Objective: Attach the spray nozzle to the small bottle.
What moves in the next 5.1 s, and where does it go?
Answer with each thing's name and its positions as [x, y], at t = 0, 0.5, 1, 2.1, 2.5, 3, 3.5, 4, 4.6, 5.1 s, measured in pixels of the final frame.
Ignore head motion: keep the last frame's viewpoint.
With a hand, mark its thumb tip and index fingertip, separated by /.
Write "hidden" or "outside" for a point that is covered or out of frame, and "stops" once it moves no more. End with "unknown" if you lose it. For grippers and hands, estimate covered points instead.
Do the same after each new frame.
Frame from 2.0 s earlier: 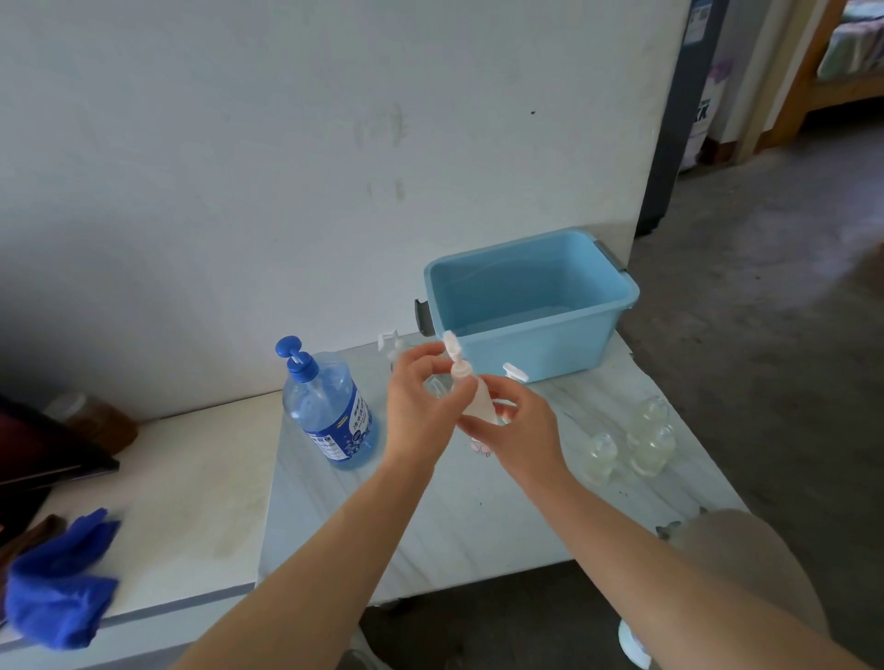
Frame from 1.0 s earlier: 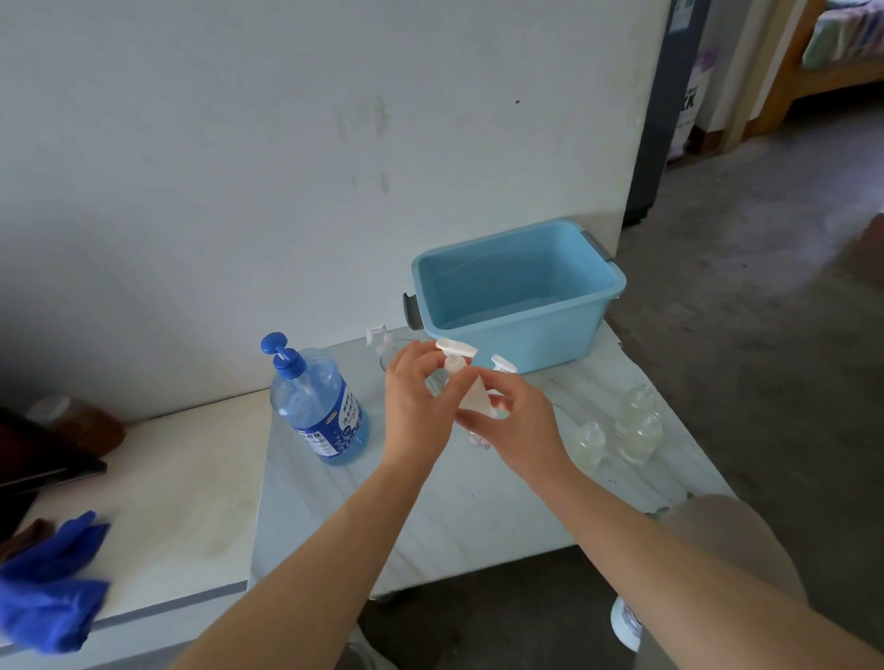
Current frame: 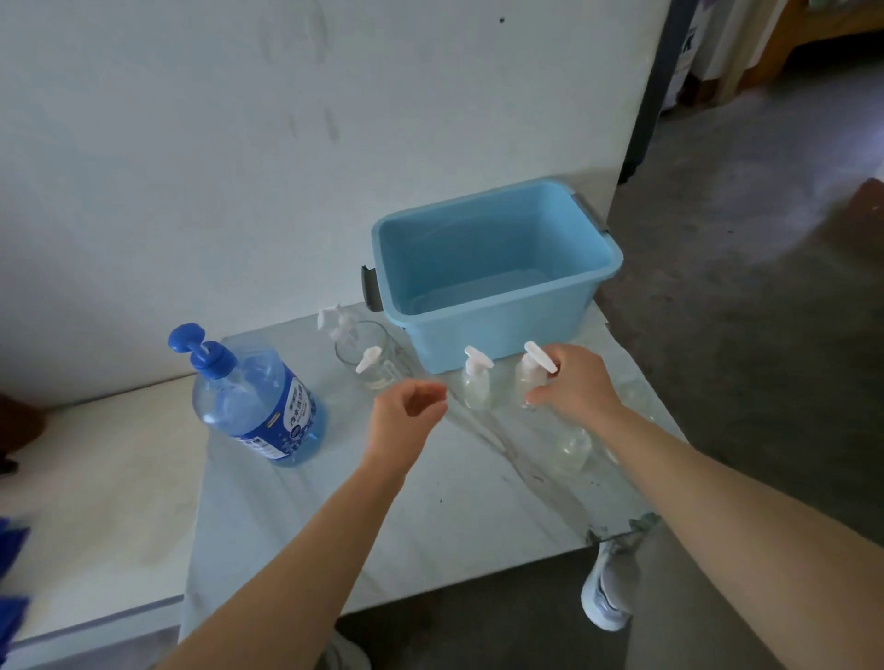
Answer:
small clear bottle: [573, 449] [573, 449] hidden [458, 438] [457, 426] [450, 440] [448, 465] [446, 463] [426, 463] [418, 448]
white pump nozzle: [369, 359] [369, 359] [369, 359] [327, 330] [296, 324] [297, 361] [320, 377] [341, 390] [385, 422] [374, 404]
left hand: [442, 404]/[445, 390] [432, 404]/[436, 391] [376, 400]/[366, 381] [339, 333]/[327, 341] [316, 322]/[298, 345] [330, 368]/[314, 363] [354, 384]/[337, 374] [379, 407]/[360, 394] [416, 457]/[421, 388] [414, 416]/[386, 419]
right hand: [526, 400]/[528, 367] [521, 406]/[539, 376] [563, 444]/[548, 429] [443, 464]/[447, 424] [444, 451]/[448, 407] [437, 464]/[442, 421] [432, 489]/[434, 444] [432, 487]/[431, 440] [403, 488]/[414, 436] [386, 468]/[404, 419]

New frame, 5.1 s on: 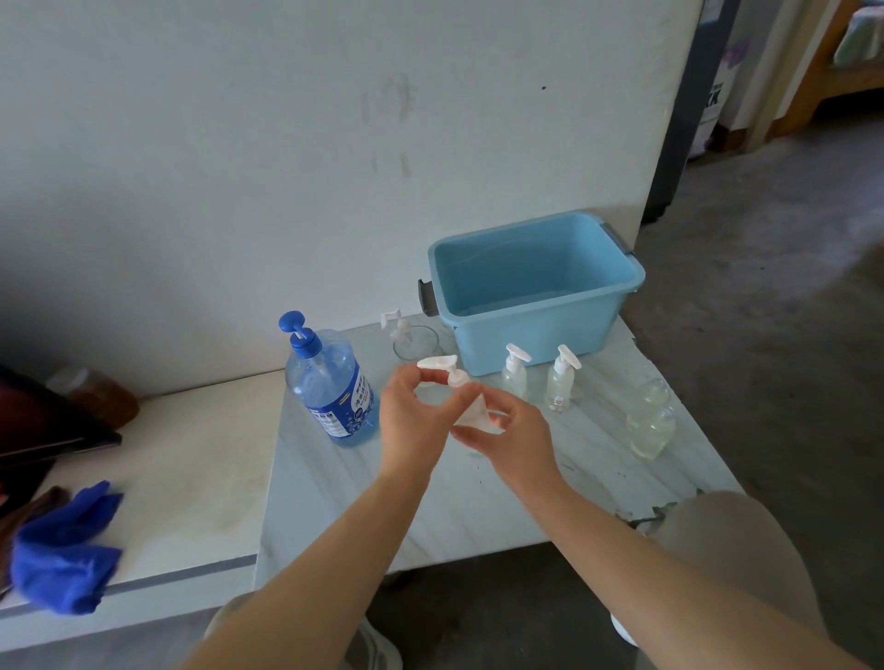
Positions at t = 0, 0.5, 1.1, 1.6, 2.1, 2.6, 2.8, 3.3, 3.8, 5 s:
small clear bottle: [472, 407] [484, 408] [477, 410] [481, 407] [482, 410] [492, 410] [490, 407] [494, 408] [499, 422] [540, 412]
white pump nozzle: [442, 366] [475, 364] [448, 363] [465, 355] [473, 363] [463, 369] [459, 361] [470, 358] [481, 370] [534, 376]
left hand: [473, 377]/[453, 375] [482, 382]/[474, 369] [481, 378]/[455, 371] [479, 372]/[467, 376] [492, 385]/[473, 369] [487, 376]/[465, 367] [479, 376]/[474, 368] [490, 379]/[483, 370] [501, 395]/[500, 389] [540, 396]/[527, 382]
right hand: [447, 422]/[462, 386] [460, 418]/[473, 386] [450, 421]/[464, 389] [456, 417]/[470, 385] [457, 424]/[468, 392] [461, 415]/[477, 387] [461, 413]/[475, 387] [462, 411]/[481, 386] [480, 435]/[484, 399] [629, 430]/[661, 425]

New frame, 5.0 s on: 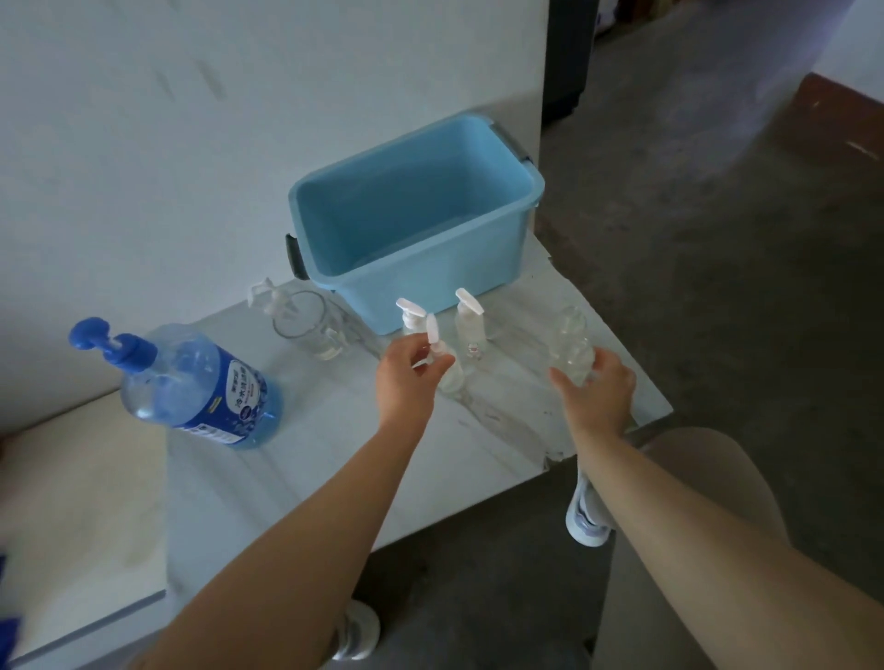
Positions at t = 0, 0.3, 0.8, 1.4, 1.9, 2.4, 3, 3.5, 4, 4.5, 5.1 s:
small clear bottle: [572, 362] [531, 386] [311, 373] [312, 353] [312, 373] [345, 404] [327, 444] [281, 472] [273, 482] [262, 487] [259, 510]
white pump nozzle: [260, 294] [260, 294] [260, 294] [258, 293] [241, 291] [153, 293] [275, 333] [320, 363] [288, 371] [283, 359] [305, 382]
left hand: [445, 353]/[430, 338] [401, 367]/[382, 344] [275, 324]/[243, 317] [272, 300]/[265, 301] [252, 301]/[243, 301] [198, 299]/[188, 293] [306, 362]/[296, 346] [324, 412]/[330, 358] [335, 390]/[312, 352] [325, 377]/[292, 373] [330, 398]/[338, 371]
right hand: [549, 368]/[581, 354] [510, 393]/[536, 382] [337, 408]/[352, 382] [340, 390]/[350, 358] [341, 396]/[353, 362] [368, 410]/[386, 373] [359, 429]/[371, 395] [333, 441]/[341, 409] [322, 432]/[336, 396] [313, 436]/[328, 391] [323, 448]/[335, 411]

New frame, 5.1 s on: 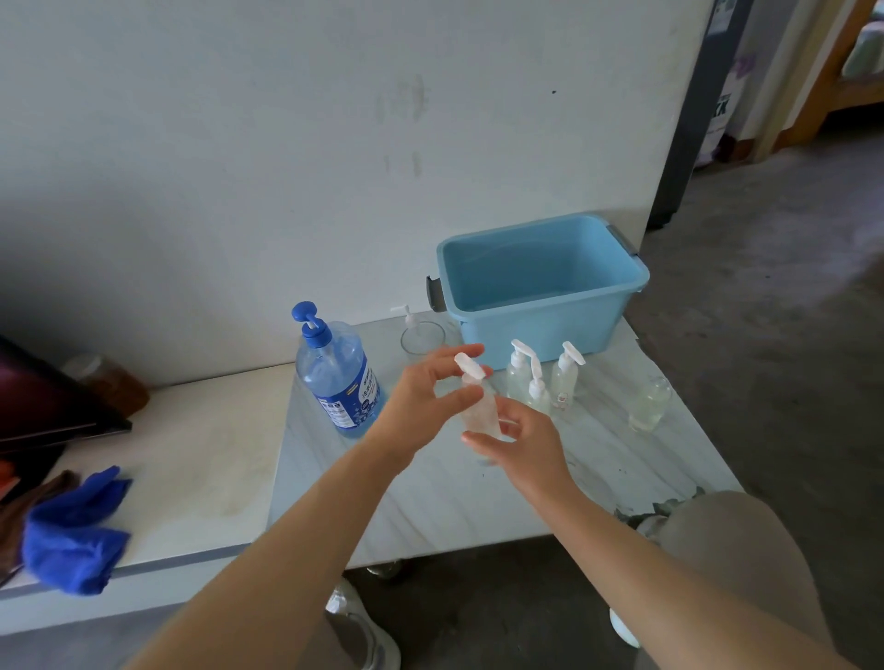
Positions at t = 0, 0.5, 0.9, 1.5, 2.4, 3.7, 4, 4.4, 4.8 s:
small clear bottle: [481, 414] [486, 405] [499, 402] [496, 402] [507, 408] [511, 408] [519, 432] [524, 413] [519, 418]
white pump nozzle: [470, 369] [461, 353] [486, 342] [476, 352] [501, 351] [507, 352] [531, 360] [531, 357] [514, 356]
left hand: [482, 386]/[494, 367] [491, 378]/[478, 355] [511, 374]/[487, 352] [491, 369]/[489, 345] [514, 375]/[493, 358] [519, 375]/[504, 367] [518, 392]/[518, 376] [540, 376]/[519, 367] [524, 380]/[527, 348]
right hand: [460, 426]/[476, 400] [463, 416]/[477, 392] [474, 409]/[491, 385] [477, 413]/[492, 392] [483, 414]/[501, 392] [489, 416]/[507, 395] [506, 443]/[499, 420] [508, 426]/[513, 397] [505, 426]/[509, 401]

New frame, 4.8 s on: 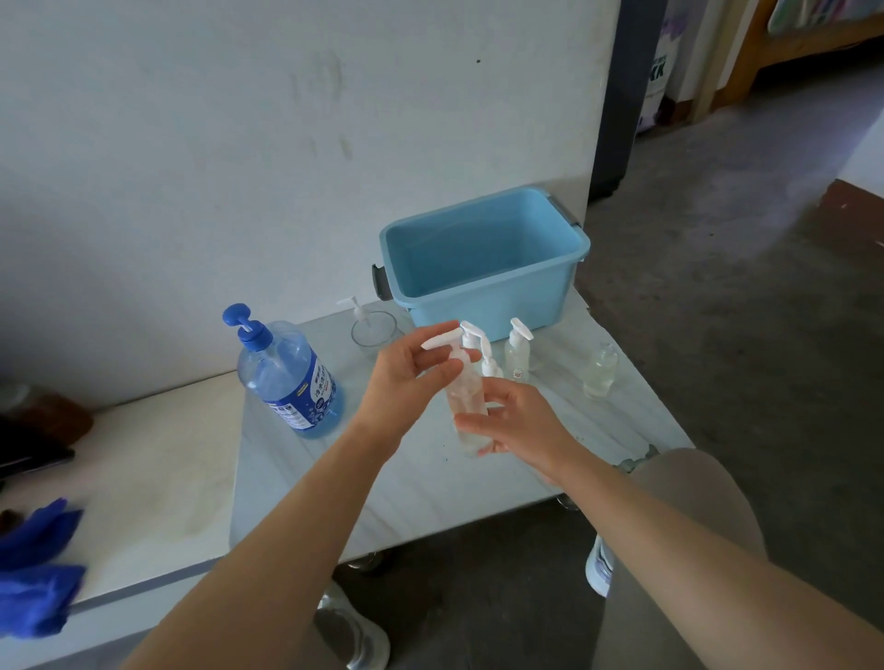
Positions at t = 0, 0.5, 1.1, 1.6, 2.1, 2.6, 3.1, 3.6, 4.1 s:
small clear bottle: [467, 401] [499, 418] [526, 403] stops
white pump nozzle: [446, 341] [465, 368] [523, 367] stops
small clear bottle: [599, 370] [599, 370] [599, 370] [599, 370] [581, 366] [559, 344] [561, 334] [527, 331] [445, 363]
white pump nozzle: [351, 304] [351, 304] [351, 304] [351, 304] [351, 304] [368, 304] [362, 304] [335, 278] [329, 282]
left hand: [463, 363]/[464, 331] [493, 384]/[482, 376] [432, 379]/[430, 348] [435, 366]/[436, 342] [372, 323]/[356, 313] [377, 303]/[360, 308] [369, 307]/[361, 312] [346, 280]/[340, 283] [345, 286]/[339, 287]
right hand: [451, 411]/[455, 386] [483, 435]/[478, 405] [512, 408]/[522, 395] [589, 391]/[621, 377] [563, 378]/[577, 362] [543, 358]/[558, 334] [545, 348]/[558, 322] [509, 350]/[517, 310] [431, 389]/[449, 353]

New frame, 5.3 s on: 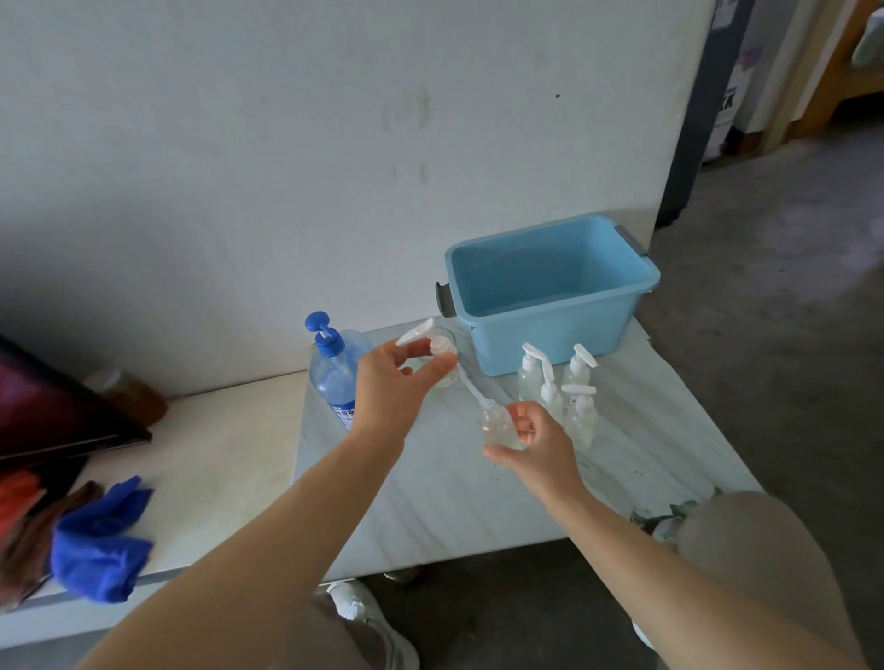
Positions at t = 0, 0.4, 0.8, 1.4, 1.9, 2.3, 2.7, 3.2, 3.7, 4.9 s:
small clear bottle: [500, 428] [488, 421] [488, 417] [485, 415] [485, 410] [490, 408] [490, 407] [494, 405] [504, 422] [480, 464]
white pump nozzle: [423, 336] [458, 372] [469, 368] [474, 363] [473, 363] [466, 354] [472, 352] [482, 357] [498, 355] [470, 398]
left hand: [451, 347]/[439, 340] [482, 391]/[471, 373] [481, 404]/[486, 375] [489, 378]/[462, 371] [486, 376]/[479, 374] [493, 367]/[470, 363] [494, 369]/[472, 367] [496, 369]/[475, 368] [499, 370]/[494, 368] [478, 411]/[496, 423]
right hand: [482, 446]/[504, 411] [470, 438]/[494, 404] [468, 436]/[490, 401] [462, 427]/[486, 394] [465, 424]/[485, 393] [465, 418]/[487, 387] [464, 421]/[488, 387] [472, 417]/[495, 386] [484, 420]/[490, 390] [466, 470]/[459, 437]

